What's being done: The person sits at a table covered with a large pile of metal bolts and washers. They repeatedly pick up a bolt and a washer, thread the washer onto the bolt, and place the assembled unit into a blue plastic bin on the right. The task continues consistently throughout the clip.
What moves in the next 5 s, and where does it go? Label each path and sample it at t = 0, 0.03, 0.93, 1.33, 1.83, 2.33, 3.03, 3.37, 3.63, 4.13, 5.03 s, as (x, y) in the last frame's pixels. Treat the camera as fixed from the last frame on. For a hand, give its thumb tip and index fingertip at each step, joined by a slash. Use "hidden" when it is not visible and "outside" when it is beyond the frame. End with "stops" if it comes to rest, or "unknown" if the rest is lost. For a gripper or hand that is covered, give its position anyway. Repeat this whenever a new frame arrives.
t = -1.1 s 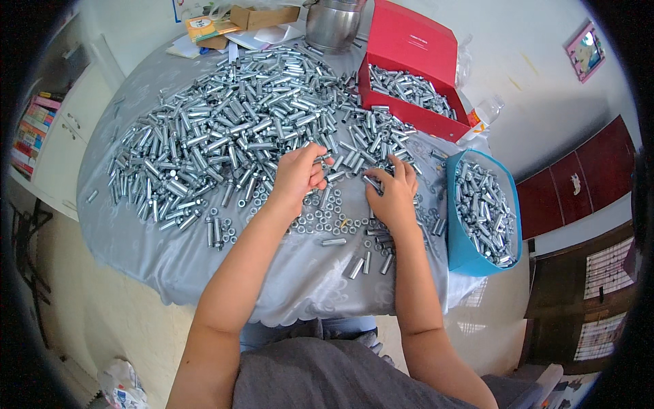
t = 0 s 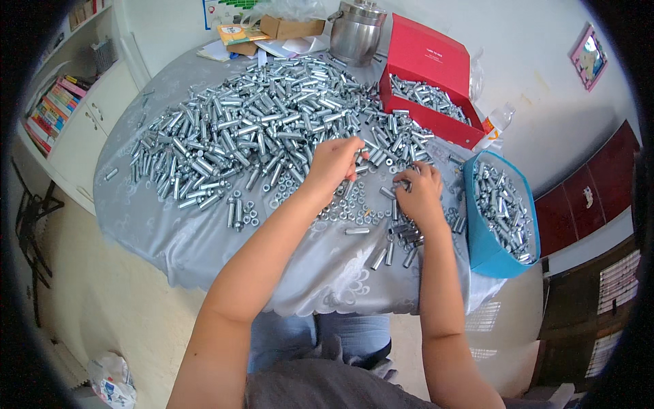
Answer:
silver sleeve anchor bolt: (360, 152) (360, 151) (370, 159) (373, 163) (374, 166) (372, 166) (367, 161) (370, 164) (372, 165) (373, 163) (378, 162)
small metal washer: hidden hidden (388, 170) (383, 162) (381, 166) (379, 167) (376, 166) (374, 165) (376, 166) (378, 163) hidden
small silver hex nut: hidden hidden hidden hidden hidden hidden hidden (386, 212) (397, 175) (383, 164) (387, 162)
left hand: (361, 142)/(365, 157) (362, 142)/(366, 157) (373, 151)/(376, 165) (375, 154)/(374, 168) (378, 156)/(377, 171) (378, 153)/(375, 169) (378, 148)/(371, 162) (379, 153)/(373, 165) (380, 156)/(375, 164) (379, 153)/(374, 159) (382, 149)/(376, 159)
right hand: (398, 186)/(400, 177) (399, 187)/(402, 177) (386, 176)/(391, 169) (388, 163)/(383, 166) (388, 164)/(384, 167) (381, 173)/(380, 164) (395, 224)/(400, 208) (391, 221)/(394, 209) (397, 184)/(399, 176) (384, 175)/(387, 163) (394, 172)/(395, 165)

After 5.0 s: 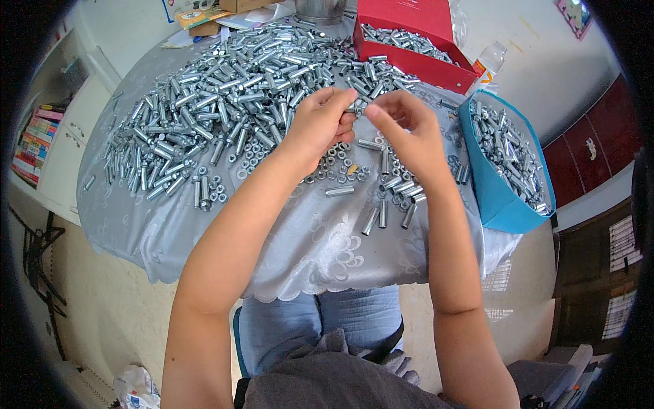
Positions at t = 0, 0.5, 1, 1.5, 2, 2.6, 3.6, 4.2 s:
silver sleeve anchor bolt: (353, 107) (355, 113) (354, 117) (353, 122) (356, 121) (361, 124) hidden hidden
left hand: (354, 91)/(349, 104) (360, 95)/(354, 111) (359, 98)/(357, 113) (360, 102)/(354, 118) (360, 97)/(357, 115) (357, 101)/(357, 116) (287, 94)/(239, 55) (263, 162)/(214, 97)
right hand: (372, 115)/(373, 108) (368, 126)/(377, 108) (366, 125)/(373, 116) (358, 130)/(367, 135) (358, 122)/(368, 130) (356, 126)/(354, 142) (356, 129)/(351, 131) (354, 160)/(371, 94)

